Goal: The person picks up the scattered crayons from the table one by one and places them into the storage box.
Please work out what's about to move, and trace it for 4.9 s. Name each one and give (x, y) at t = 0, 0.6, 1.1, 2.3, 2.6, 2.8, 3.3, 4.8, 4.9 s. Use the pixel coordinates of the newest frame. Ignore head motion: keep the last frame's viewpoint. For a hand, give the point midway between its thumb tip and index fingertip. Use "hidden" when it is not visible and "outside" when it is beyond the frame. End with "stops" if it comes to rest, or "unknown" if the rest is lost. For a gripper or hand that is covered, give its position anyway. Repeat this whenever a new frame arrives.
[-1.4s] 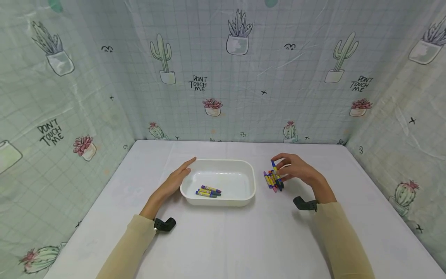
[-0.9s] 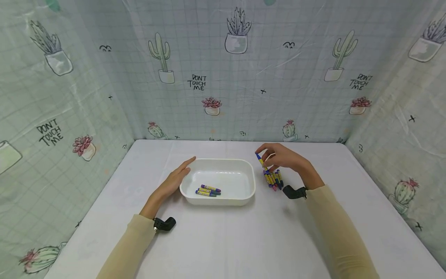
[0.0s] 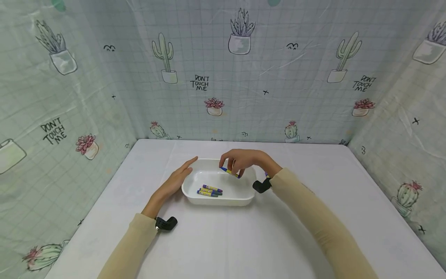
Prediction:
blue crayon with yellow wrapper: (231, 172) (218, 180) (213, 184) stops
right hand: (225, 172) (212, 181) (208, 185) (207, 186) (207, 181) (208, 175) (223, 169) (278, 172) (280, 173)

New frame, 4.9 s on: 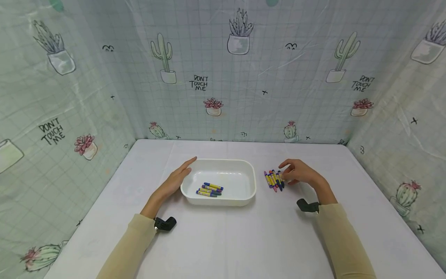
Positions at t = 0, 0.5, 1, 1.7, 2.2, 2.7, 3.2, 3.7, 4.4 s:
dark blue crayon with yellow wrapper: (282, 178) (282, 178) (282, 178) (283, 176) (280, 173) (275, 170) (262, 163) (236, 165) (218, 177)
right hand: (278, 173) (279, 176) (279, 176) (280, 171) (278, 170) (272, 168) (257, 161) (231, 164) (213, 178)

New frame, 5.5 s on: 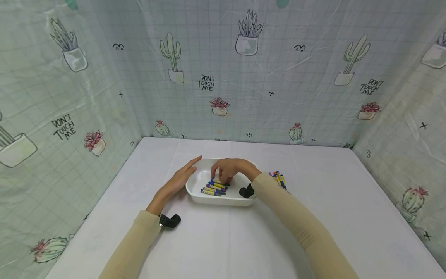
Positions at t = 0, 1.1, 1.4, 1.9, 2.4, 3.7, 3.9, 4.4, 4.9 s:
right hand: (215, 182) (239, 169) (257, 166) (277, 171) (279, 175) stops

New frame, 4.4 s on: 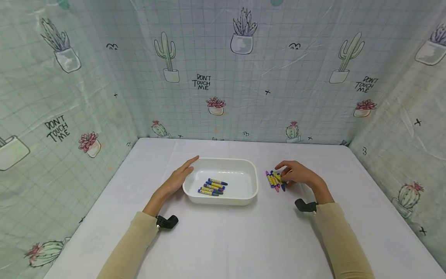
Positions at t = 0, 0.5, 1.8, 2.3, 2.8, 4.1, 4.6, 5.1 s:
dark green crayon with yellow wrapper: (278, 177) (278, 176) (274, 168) (261, 160) (242, 165) (221, 179) stops
right hand: (277, 175) (277, 174) (271, 165) (256, 158) (237, 166) (214, 179) stops

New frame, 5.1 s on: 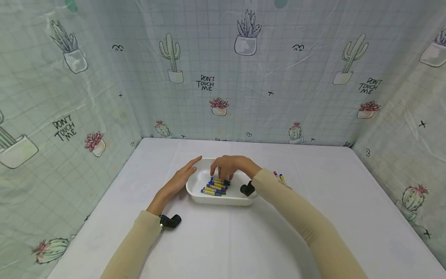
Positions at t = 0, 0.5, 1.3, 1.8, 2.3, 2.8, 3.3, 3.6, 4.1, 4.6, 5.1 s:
right hand: (214, 179) (219, 172) (246, 166) (267, 167) (278, 174) (280, 178) stops

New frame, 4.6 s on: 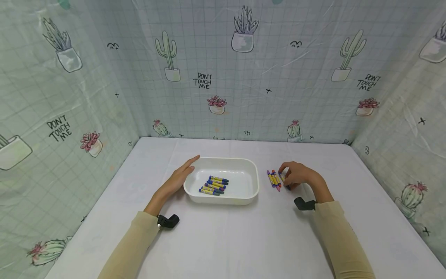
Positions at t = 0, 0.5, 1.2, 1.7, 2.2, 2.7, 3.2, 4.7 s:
black crayon with yellow wrapper: (284, 181) (285, 178) (282, 176) (277, 172) (259, 166) (243, 167) (230, 172) (222, 177)
right hand: (280, 180) (279, 177) (277, 174) (273, 170) (255, 165) (237, 168) (225, 171) (218, 177)

